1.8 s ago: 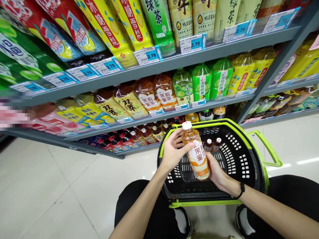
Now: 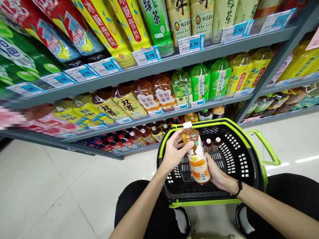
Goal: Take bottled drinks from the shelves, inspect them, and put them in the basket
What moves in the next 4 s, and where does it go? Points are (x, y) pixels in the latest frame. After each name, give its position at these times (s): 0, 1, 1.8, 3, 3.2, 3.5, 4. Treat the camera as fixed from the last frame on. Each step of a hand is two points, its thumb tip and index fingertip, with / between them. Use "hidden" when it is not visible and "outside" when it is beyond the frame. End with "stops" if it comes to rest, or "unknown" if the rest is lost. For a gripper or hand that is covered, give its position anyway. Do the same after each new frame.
jasmine honey tea bottle with white cap: (196, 154) (191, 147) (194, 143) (187, 141) (189, 141) stops
left hand: (193, 143)/(187, 130) (187, 138)/(180, 126) (196, 145)/(186, 129) (176, 128)/(173, 123) (178, 129)/(177, 123) (171, 128)/(177, 121) (177, 130)/(175, 122)
right hand: (199, 152)/(189, 160) (199, 148)/(191, 157) (193, 160)/(195, 148) (193, 161)/(194, 148) (193, 162)/(197, 152) (198, 161)/(196, 156) (198, 154)/(191, 157)

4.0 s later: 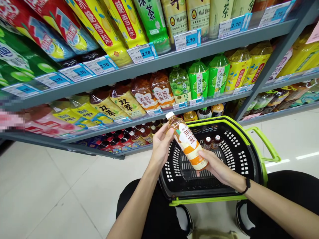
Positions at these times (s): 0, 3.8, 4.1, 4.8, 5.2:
jasmine honey tea bottle with white cap: (187, 141) (224, 145) (224, 145) hidden hidden
jasmine honey tea bottle with white cap: hidden outside outside (282, 137) (198, 139)
left hand: (174, 129)/(173, 120) outside outside (283, 109)/(240, 58) (198, 130)/(188, 116)

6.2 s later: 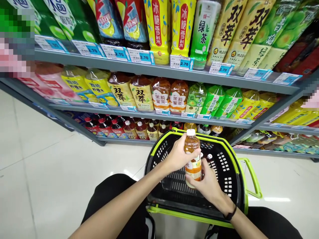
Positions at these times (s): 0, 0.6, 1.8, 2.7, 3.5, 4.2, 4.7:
jasmine honey tea bottle with white cap: (192, 159) (194, 159) (194, 159) (197, 157) (197, 150) (197, 149) (199, 154)
left hand: (200, 151)/(196, 142) (202, 152)/(197, 142) (202, 152)/(196, 143) (198, 145)/(194, 129) (192, 135)/(190, 125) (197, 142)/(187, 125) (194, 137)/(194, 132)
right hand: (186, 175)/(194, 167) (189, 175)/(194, 162) (187, 177)/(195, 167) (200, 168)/(193, 165) (201, 165)/(197, 155) (201, 161)/(192, 164) (207, 166)/(191, 170)

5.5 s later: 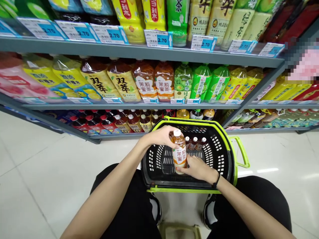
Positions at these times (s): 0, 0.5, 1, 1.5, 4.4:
jasmine honey tea bottle with white cap: (179, 151) (178, 143) (182, 142) (182, 142) hidden
green plum tea bottle with green cap: (260, 21) (260, 21) (260, 21) (260, 21) (182, 155)
left hand: (179, 149)/(183, 139) (178, 144)/(179, 138) (181, 144)/(182, 139) (182, 142)/(184, 137) (188, 132)/(182, 131)
right hand: (179, 168)/(182, 161) (188, 178)/(189, 174) (187, 176)/(185, 173) (175, 191)/(176, 189) (188, 146)/(183, 155)

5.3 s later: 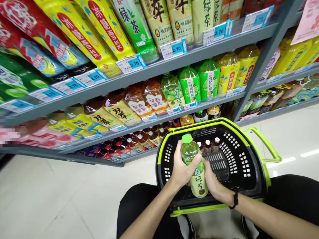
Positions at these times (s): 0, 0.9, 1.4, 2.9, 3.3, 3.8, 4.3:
green plum tea bottle with green cap: (194, 167) (197, 174) stops
left hand: (200, 154)/(193, 142) (197, 168)/(191, 145) (199, 172)/(189, 152) (200, 167)/(190, 149) stops
right hand: (200, 154)/(185, 164) (200, 159)/(183, 181) (199, 161)/(181, 187) (198, 160)/(187, 186) (197, 161)/(185, 184) (198, 160)/(185, 185) (197, 162)/(182, 183)

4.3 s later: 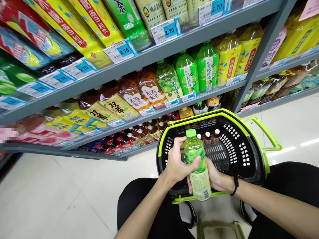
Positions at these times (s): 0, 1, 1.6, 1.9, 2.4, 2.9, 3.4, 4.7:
green plum tea bottle with green cap: (197, 165) (197, 166) (188, 160) (189, 161) (191, 163) (190, 163) (187, 162) (191, 162)
left hand: (200, 158)/(189, 140) (199, 157)/(189, 140) (188, 140)/(186, 133) (187, 138)/(185, 135) (183, 137)/(188, 134) (185, 136)/(189, 132) (187, 136)/(186, 135) (180, 132)/(186, 131)
right hand: (196, 153)/(181, 174) (196, 151)/(181, 172) (192, 149)/(177, 152) (193, 149)/(177, 151) (193, 150)/(177, 161) (194, 150)/(180, 156) (190, 157)/(177, 160) (195, 151)/(180, 175)

